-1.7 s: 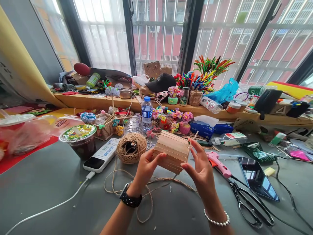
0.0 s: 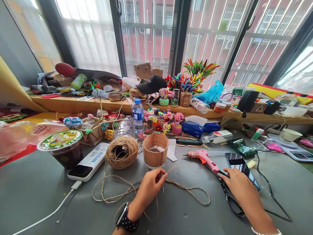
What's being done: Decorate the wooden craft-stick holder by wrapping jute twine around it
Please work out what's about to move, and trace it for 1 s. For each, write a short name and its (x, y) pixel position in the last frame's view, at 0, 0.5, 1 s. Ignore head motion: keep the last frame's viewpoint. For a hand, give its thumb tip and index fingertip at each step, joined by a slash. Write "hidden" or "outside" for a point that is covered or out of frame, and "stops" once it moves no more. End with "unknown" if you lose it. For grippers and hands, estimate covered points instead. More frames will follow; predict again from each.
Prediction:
black-handled scissors: (227, 193) (227, 193) (222, 183)
pink hot glue gun: (203, 159) (198, 150) (198, 150)
right hand: (223, 174)/(222, 172) (217, 162)/(214, 163) (242, 203)/(234, 187)

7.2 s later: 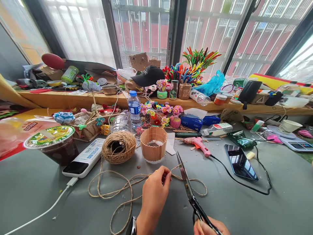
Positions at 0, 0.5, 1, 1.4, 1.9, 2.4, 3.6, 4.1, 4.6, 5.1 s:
wooden craft-stick holder: (154, 144) (154, 144) (154, 144) (154, 144) (154, 144) (154, 144) (154, 144) (152, 138) (162, 156) (162, 156)
piece of jute twine: (170, 171) (164, 170) (153, 168) (155, 171) (159, 177) (160, 177) (170, 163) (170, 161) (177, 169) (167, 161)
black-handled scissors: hidden hidden (222, 189) (212, 176) (214, 173) (216, 181) stops
left hand: (168, 173)/(170, 179) (162, 172)/(164, 177) (151, 170)/(152, 174) (154, 174)/(155, 177) (160, 176)/(161, 179) (160, 177)/(162, 178) (169, 165)/(168, 165) (163, 148)/(161, 150) (156, 154)/(158, 153) (154, 148)/(150, 144)

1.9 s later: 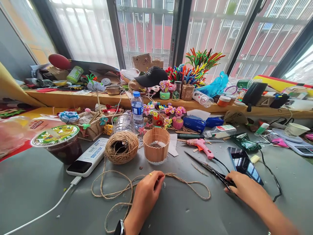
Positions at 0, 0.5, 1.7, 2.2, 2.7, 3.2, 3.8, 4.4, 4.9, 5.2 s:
wooden craft-stick holder: (156, 146) (156, 146) (156, 146) (155, 138) (165, 157) stops
piece of jute twine: (162, 178) (163, 178) (173, 164) (173, 162) (180, 170) (170, 162) (176, 160) stops
black-handled scissors: (219, 176) (222, 183) stops
left hand: (162, 177)/(164, 179) (162, 177)/(164, 179) (172, 166)/(171, 166) (166, 148)/(164, 151) (159, 155)/(161, 154) (157, 149)/(153, 144) (170, 171)/(177, 159) (169, 167)/(173, 158) stops
right hand: (229, 186)/(225, 184) (207, 173)/(204, 174) (179, 160)/(173, 160) (191, 151)/(188, 151) (194, 156)/(194, 160) (182, 154)/(182, 157) (181, 154)/(180, 157) (181, 152)/(183, 148) (184, 149)/(177, 147) (181, 151)/(176, 148)

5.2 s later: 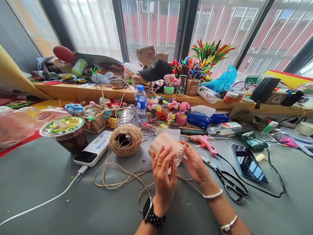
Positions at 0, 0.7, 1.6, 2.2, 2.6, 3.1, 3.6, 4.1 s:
piece of jute twine: (179, 155) (179, 155) (176, 158) (174, 157) (173, 156) (175, 157) (173, 157) (173, 159)
left hand: (172, 162)/(176, 154) (172, 161)/(177, 154) (169, 165)/(170, 167) (166, 162)/(167, 165) (163, 162)/(165, 165) (167, 165)/(168, 169) (165, 166)/(164, 169) (165, 168)/(159, 169)

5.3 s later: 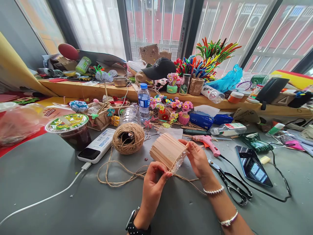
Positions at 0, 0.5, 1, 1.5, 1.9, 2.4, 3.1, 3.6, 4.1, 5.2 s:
wooden craft-stick holder: (168, 153) (168, 153) (168, 152) (171, 148) (177, 142) (176, 145) (172, 140) (162, 139) (159, 148) (168, 135)
piece of jute twine: (177, 160) (177, 160) (177, 160) (179, 162) (178, 164) (176, 174) (169, 165) (172, 161) hidden (168, 153)
left hand: (169, 171)/(164, 173) (170, 169)/(163, 174) (168, 168)/(158, 169) (165, 166)/(154, 150) (160, 159)/(160, 136) (153, 157)/(164, 145) (150, 142)/(171, 134) (160, 140)/(177, 134) (160, 140)/(180, 137) (153, 139)/(168, 132)
right hand: (189, 142)/(186, 148) (189, 142)/(184, 146) (187, 143)/(185, 142) (192, 146)/(191, 149) (201, 153)/(198, 134) (202, 165)/(197, 132) (182, 160)/(192, 134) (164, 161)/(198, 137) (160, 173)/(190, 150) (178, 151)/(180, 154)

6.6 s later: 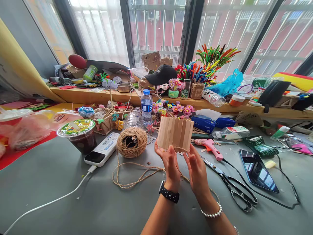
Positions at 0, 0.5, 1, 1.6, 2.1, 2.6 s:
piece of jute twine: (179, 149) (181, 153) (179, 153) (178, 154) (173, 156) (171, 154)
left hand: (168, 145)/(158, 137) (174, 148)/(162, 137) (170, 149)/(162, 137) (167, 149)/(159, 137) (155, 147)/(165, 133) (153, 146)/(164, 134)
right hand: (190, 153)/(186, 140) (188, 150)/(187, 138) (188, 151)/(186, 138) (186, 152)/(185, 139) (179, 158)/(191, 140) (176, 158)/(189, 141)

